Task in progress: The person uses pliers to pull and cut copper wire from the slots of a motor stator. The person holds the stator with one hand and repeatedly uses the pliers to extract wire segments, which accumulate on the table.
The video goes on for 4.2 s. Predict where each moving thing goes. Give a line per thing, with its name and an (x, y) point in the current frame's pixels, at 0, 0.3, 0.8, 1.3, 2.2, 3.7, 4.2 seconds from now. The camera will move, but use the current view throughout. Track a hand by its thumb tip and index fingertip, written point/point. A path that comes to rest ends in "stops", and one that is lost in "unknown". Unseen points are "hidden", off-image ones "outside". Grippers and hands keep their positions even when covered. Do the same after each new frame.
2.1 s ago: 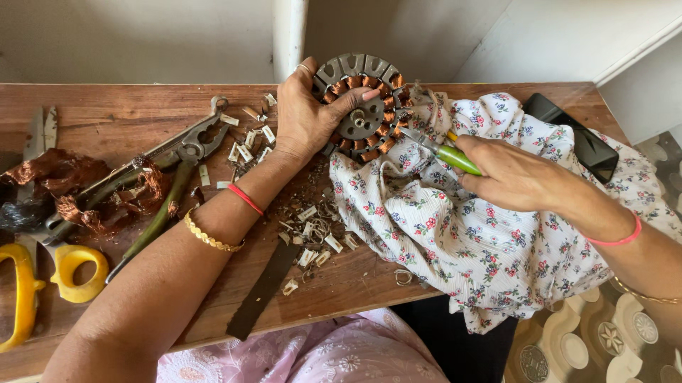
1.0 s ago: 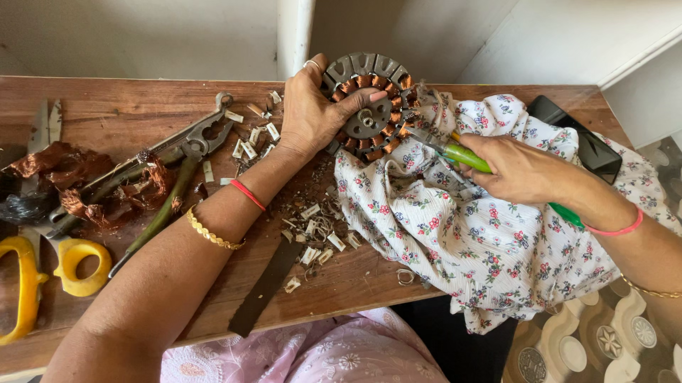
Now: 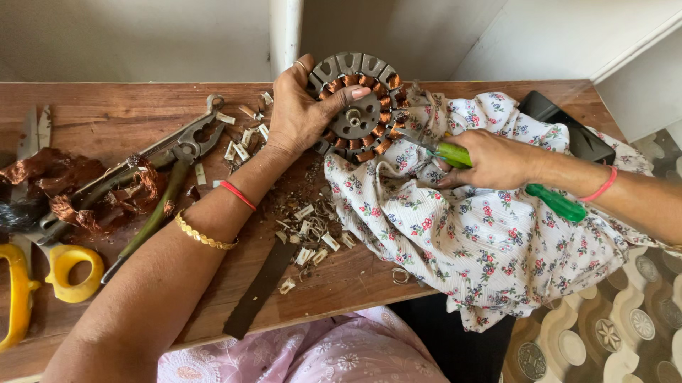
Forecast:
right hand: (443, 187)/(455, 172) (452, 178)/(451, 157) (469, 187)/(460, 175) (464, 180)/(457, 171) (436, 190)/(453, 174) (464, 184)/(458, 176) (459, 181)/(460, 172)

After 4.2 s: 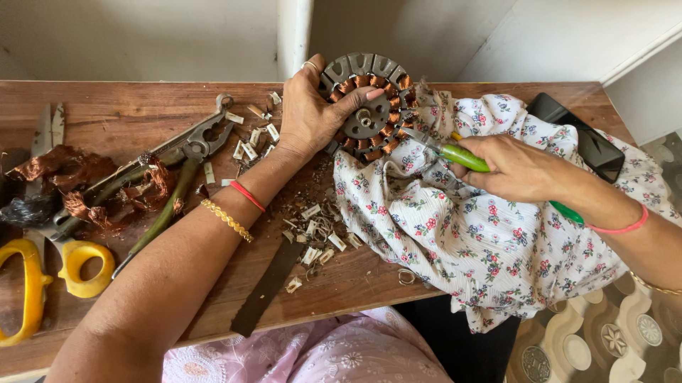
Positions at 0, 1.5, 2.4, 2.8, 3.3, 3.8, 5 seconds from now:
right hand: (465, 182)/(466, 173) (460, 180)/(459, 158) (477, 182)/(467, 177) (466, 175)/(475, 156) (447, 195)/(456, 176) (452, 182)/(454, 169) (454, 174)/(467, 170)

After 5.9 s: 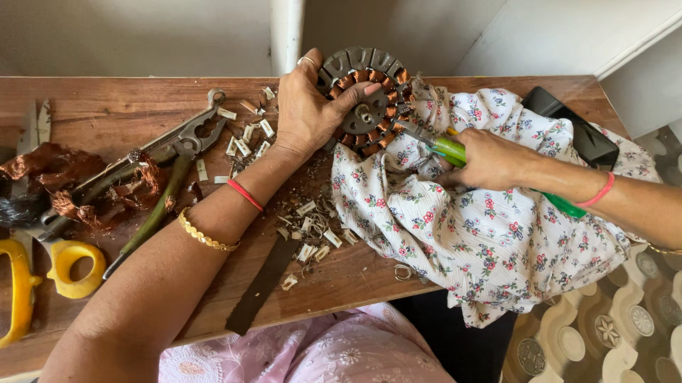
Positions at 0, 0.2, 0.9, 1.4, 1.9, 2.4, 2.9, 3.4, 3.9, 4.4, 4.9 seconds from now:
round motor stator with copper windings: (362, 103) (362, 103) (358, 103) (355, 100) (355, 100) (348, 97) stops
green-handled cutting pliers: (441, 145) (442, 145) (441, 143) (441, 146) (468, 92) (454, 86) (454, 116) (450, 118) (448, 118) (445, 124) (451, 121)
left hand: (374, 87)/(339, 77) (374, 88)/(339, 76) (366, 86)/(333, 78) (362, 82)/(338, 76) (360, 81)/(334, 75) (330, 52)/(324, 73) (322, 51)/(317, 76) (324, 50)/(317, 71) (326, 50)/(318, 84) (334, 50)/(329, 66) (334, 50)/(326, 80)
right hand: (440, 184)/(456, 171) (439, 186)/(459, 171) (454, 174)/(451, 173) (453, 173)/(458, 145) (472, 125)/(481, 84) (467, 100)/(481, 90) (484, 115)/(486, 114) (477, 120)/(481, 115) (474, 119)/(483, 105) (463, 130)/(469, 114) (480, 122)/(486, 112)

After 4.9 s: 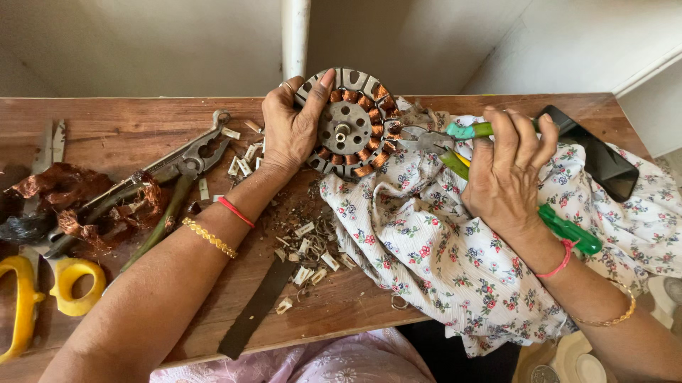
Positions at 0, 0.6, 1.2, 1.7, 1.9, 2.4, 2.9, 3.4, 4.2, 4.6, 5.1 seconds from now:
round motor stator with copper windings: (343, 124) (348, 125) (351, 124) (349, 124) (350, 123) (352, 124) (356, 124) (353, 122) (358, 120) (363, 122) (361, 125)
left hand: (329, 76)/(323, 102) (331, 76)/(322, 104) (334, 80)/(328, 103) (331, 77)/(327, 103) (332, 78)/(329, 99) (334, 79)/(327, 101) (339, 84)/(333, 94) (335, 81)/(330, 96) (343, 83)/(325, 104) (356, 94)/(329, 113) (353, 95)/(328, 113)
right hand: (478, 147)/(485, 136) (477, 153)/(486, 146) (468, 164)/(474, 155) (481, 157)/(483, 146) (477, 155)/(484, 145) (473, 150)/(491, 135) (450, 185)/(454, 150) (471, 160)/(472, 144) (450, 182)/(455, 144) (452, 188)/(446, 153) (474, 203)/(451, 182)

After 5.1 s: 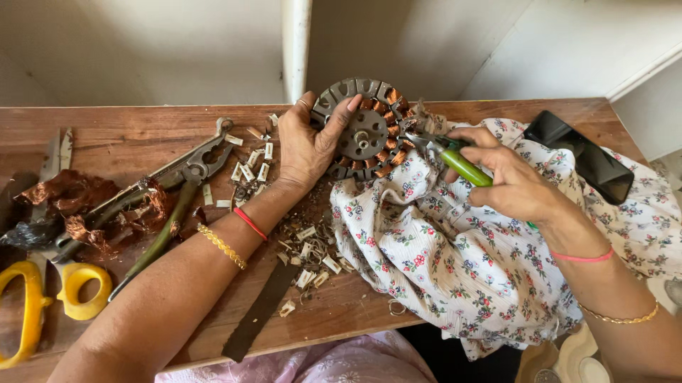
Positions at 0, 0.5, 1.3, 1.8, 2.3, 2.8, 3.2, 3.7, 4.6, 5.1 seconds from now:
round motor stator with copper windings: (361, 130) (359, 128) (365, 127) (364, 129) (359, 128) (353, 127) (355, 125) (356, 124) (351, 125) (372, 110)
green-handled cutting pliers: (448, 151) (453, 157) (442, 158) (436, 154) (457, 166) (447, 160) (441, 156) (440, 153) (477, 94) (423, 103)
left hand: (354, 100)/(329, 118) (351, 98)/(325, 117) (364, 102)/(324, 122) (363, 103)/(325, 126) (336, 90)/(318, 109) (327, 87)/(314, 108) (330, 88)/(316, 111) (339, 85)/(333, 100) (341, 90)/(313, 76) (396, 156)/(350, 53)
right hand: (474, 205)/(450, 185) (479, 201)/(464, 167) (453, 194)/(462, 167) (427, 202)/(446, 170) (475, 217)/(465, 181) (461, 200)/(457, 163) (452, 194)/(450, 157) (464, 175)/(455, 158) (479, 131)/(487, 92) (438, 140)/(438, 111)

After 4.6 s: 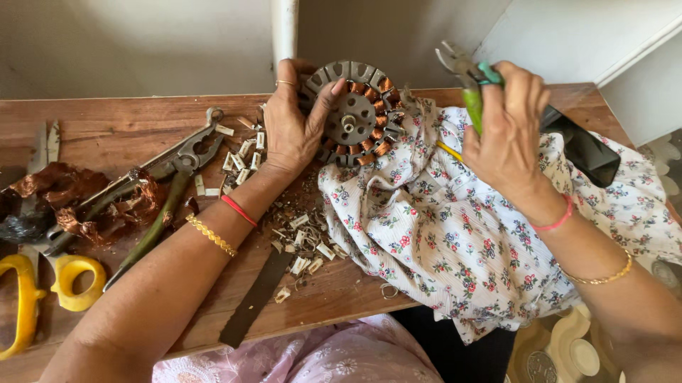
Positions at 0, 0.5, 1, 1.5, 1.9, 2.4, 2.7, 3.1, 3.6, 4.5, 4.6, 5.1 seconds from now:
round motor stator with copper windings: (350, 115) (370, 99) (384, 100) (366, 102) (356, 93) (354, 93) (360, 94) (367, 104) (371, 110) (361, 82) (349, 77) (321, 65)
green-handled cutting pliers: (476, 83) (423, 93) (425, 94) (423, 94) (425, 94) (425, 97) (424, 97) (433, 90) (431, 93) (437, 84) (434, 88) (424, 97)
left hand: (339, 80)/(312, 66) (394, 145)/(348, 42) (403, 164)/(392, 55) (397, 149)/(367, 46) (387, 144)/(337, 33) (376, 141)/(330, 26) (386, 143)/(327, 24) (390, 153)/(333, 34) (391, 151)/(342, 70) (387, 110)/(357, 85) (374, 101)/(346, 84) (329, 82)/(317, 73)
right hand: (479, 121)/(486, 81) (438, 131)/(438, 101) (437, 127)/(434, 99) (437, 129)/(434, 102) (438, 127)/(437, 100) (438, 128)/(433, 105) (437, 128)/(432, 106) (442, 128)/(440, 96) (442, 131)/(439, 99) (425, 116)/(436, 91) (426, 121)/(437, 95) (401, 150)/(425, 100)

